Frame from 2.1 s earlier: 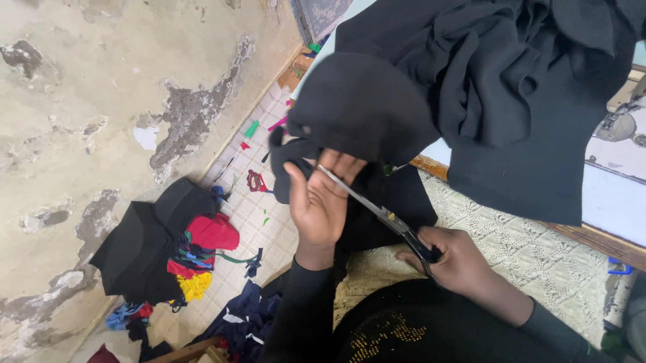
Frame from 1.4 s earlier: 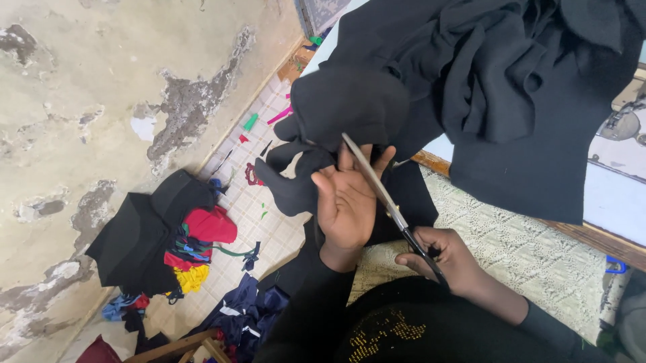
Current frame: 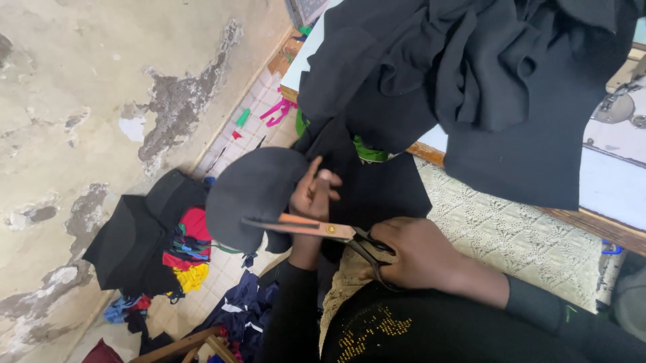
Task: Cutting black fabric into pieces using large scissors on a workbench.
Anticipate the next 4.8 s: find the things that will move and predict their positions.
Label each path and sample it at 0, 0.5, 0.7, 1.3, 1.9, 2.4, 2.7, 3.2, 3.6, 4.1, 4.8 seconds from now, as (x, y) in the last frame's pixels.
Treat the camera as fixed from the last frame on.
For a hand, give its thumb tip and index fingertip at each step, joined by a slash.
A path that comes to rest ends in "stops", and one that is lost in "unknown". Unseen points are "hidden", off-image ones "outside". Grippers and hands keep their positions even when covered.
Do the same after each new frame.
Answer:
large black-handled scissors: (333, 230) (336, 240) (335, 238) (334, 238) (341, 240) (362, 223) (369, 216) (370, 217) (372, 213) (376, 213) (390, 205)
rounded black fabric piece: (268, 194) (271, 197) (277, 195) (277, 196) (218, 144) (313, 127) (322, 124) (324, 122) (315, 123) (330, 124) (186, 198)
left hand: (318, 177)/(317, 168) (305, 185)/(312, 188) (309, 184)/(317, 181) (313, 194)/(313, 178) (207, 180)/(224, 153) (257, 159)/(265, 142) (258, 164)/(314, 142) (271, 165)/(343, 138) (267, 169)/(335, 137) (280, 172)/(354, 143) (181, 202)/(210, 208)
right hand: (362, 274)/(379, 245) (361, 285)/(385, 259) (357, 283)/(385, 259) (359, 280)/(382, 260) (366, 286)/(384, 261) (379, 275)/(393, 261) (385, 273)/(397, 259) (381, 274)/(405, 256) (381, 271)/(404, 252) (385, 256)/(410, 252) (393, 248)/(413, 252)

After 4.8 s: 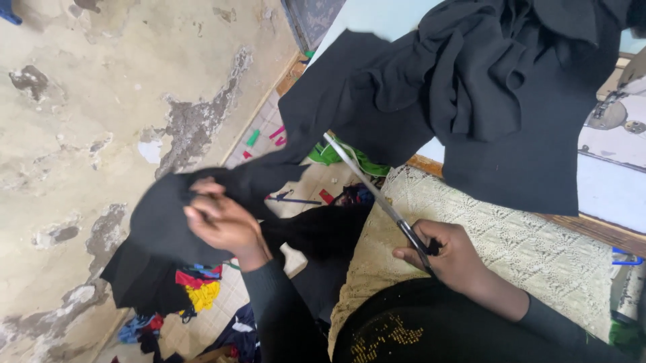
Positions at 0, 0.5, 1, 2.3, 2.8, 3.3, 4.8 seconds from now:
large black-handled scissors: (390, 210) (424, 115) (643, 117) outside outside outside (526, 258)
rounded black fabric piece: (197, 207) (280, 169) (281, 145) (482, 160) (480, 145) (483, 138) (434, 158)
bundle of black fabric: (490, 86) (483, 85) (491, 133) (553, 145) (567, 140) (567, 133) (505, 149)
left hand: (192, 211)/(219, 216) (256, 253)/(283, 263) (356, 179)/(358, 161) (516, 197)/(523, 200) (428, 163)/(459, 169) (453, 185)/(490, 173) (472, 164)/(526, 162)
right hand: (394, 252)/(414, 255) (383, 195)/(402, 155) (592, 102)/(645, 121) (591, 196)/(619, 208) (598, 192)/(620, 202) (631, 200)/outside (521, 323)/(526, 312)

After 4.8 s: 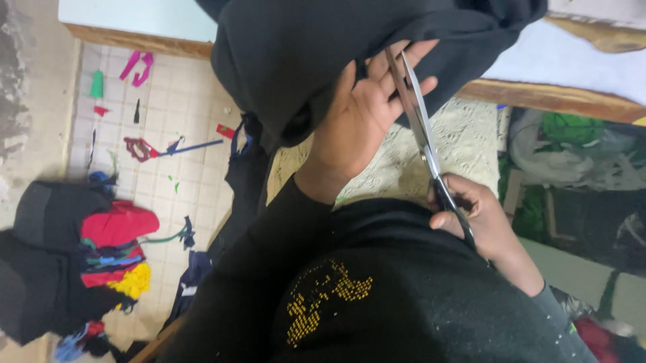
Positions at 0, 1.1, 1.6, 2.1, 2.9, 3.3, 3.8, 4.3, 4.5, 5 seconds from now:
large black-handled scissors: (426, 153) (420, 144) (391, 176) (386, 150) (398, 157) (392, 152) (388, 154) (390, 139) (385, 141) (387, 156)
rounded black fabric piece: (303, 61) (307, 48) (235, 89) (140, 124) (257, 96) (251, 96) (255, 89) (271, 71) (268, 66) (262, 65)
left hand: (349, 58)/(409, 37) (347, 79)/(378, 70) (332, 77)/(344, 57) (128, 98)/(177, 80) (318, 77)/(344, 77) (326, 102)/(336, 115) (313, 92)/(345, 76) (307, 99)/(329, 67) (303, 102)/(326, 71) (274, 103)/(299, 66)
right hand: (430, 223)/(433, 206) (419, 205)/(422, 198) (398, 217)/(428, 208) (389, 203)/(417, 194) (417, 225)/(425, 209) (398, 214)/(414, 201) (394, 204)/(424, 202) (391, 202)/(402, 190) (386, 200)/(403, 190) (402, 212)/(403, 197)

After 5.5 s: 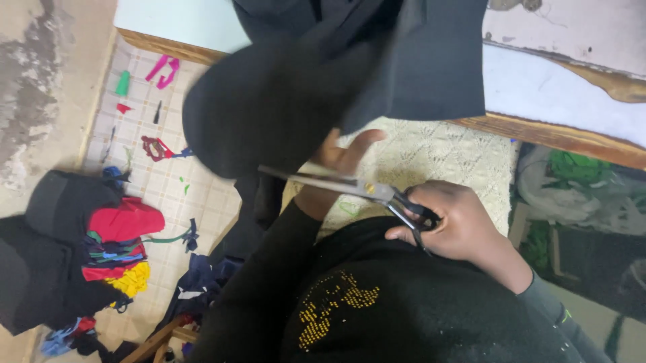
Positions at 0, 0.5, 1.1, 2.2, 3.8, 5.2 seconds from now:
large black-handled scissors: (370, 190) (331, 199) (355, 176) (400, 145) (435, 118) (503, 146)
rounded black fabric piece: (268, 106) (206, 156) (227, 106) (274, 140) (261, 167) (261, 167)
bundle of black fabric: (424, 50) (424, 50) (424, 50) (424, 50) outside hidden
left hand: (343, 121)/(353, 123) (195, 141)/(234, 107) (227, 115)/(287, 80) (285, 158)/(284, 166) (339, 113)/(347, 92) unknown
right hand: (387, 232)/(412, 214) (360, 236)/(377, 215) (374, 229)/(389, 215) (390, 188)/(415, 197) (416, 165)/(429, 177) (479, 186)/(490, 205)

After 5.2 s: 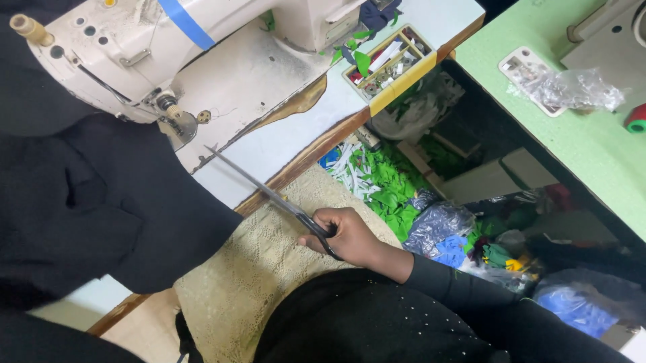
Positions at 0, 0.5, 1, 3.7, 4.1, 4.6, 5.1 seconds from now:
large black-handled scissors: (285, 203) (291, 197) (200, 172) (146, 177) (220, 242) (256, 254) (250, 257)
bundle of black fabric: hidden (39, 151) (54, 266) hidden hidden hidden hidden
black fabric piece: hidden hidden hidden outside (85, 267) (111, 263) (104, 274)
right hand: (301, 239)/(323, 240) (300, 234)/(322, 237) (233, 237)/(249, 219) (89, 173)/(109, 168) (266, 293)/(276, 283) (293, 296)/(302, 281) (281, 300)/(294, 281)

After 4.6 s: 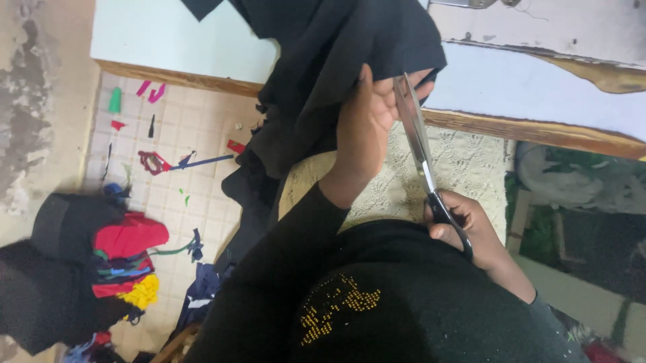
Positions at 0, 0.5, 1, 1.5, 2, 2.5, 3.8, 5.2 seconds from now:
large black-handled scissors: (425, 169) (414, 166) (402, 178) (371, 190) (306, 214) (315, 194) (309, 190) (311, 183)
black fabric piece: (343, 61) (338, 65) (330, 63) (307, 73) (260, 117) (212, 132) (205, 112) (182, 104)
left hand: (366, 73)/(417, 68) (368, 86)/(414, 69) (345, 94)/(397, 91) (337, 137)/(337, 112) (213, 143)/(236, 145) (152, 161)/(181, 143) (162, 167)/(165, 121) (147, 145)/(152, 155)
right hand: (429, 231)/(431, 225) (405, 222)/(424, 218) (412, 227)/(414, 226) (381, 230)/(401, 221) (344, 237)/(355, 216) (342, 230)/(359, 213) (330, 229)/(355, 220) (338, 231)/(349, 219)

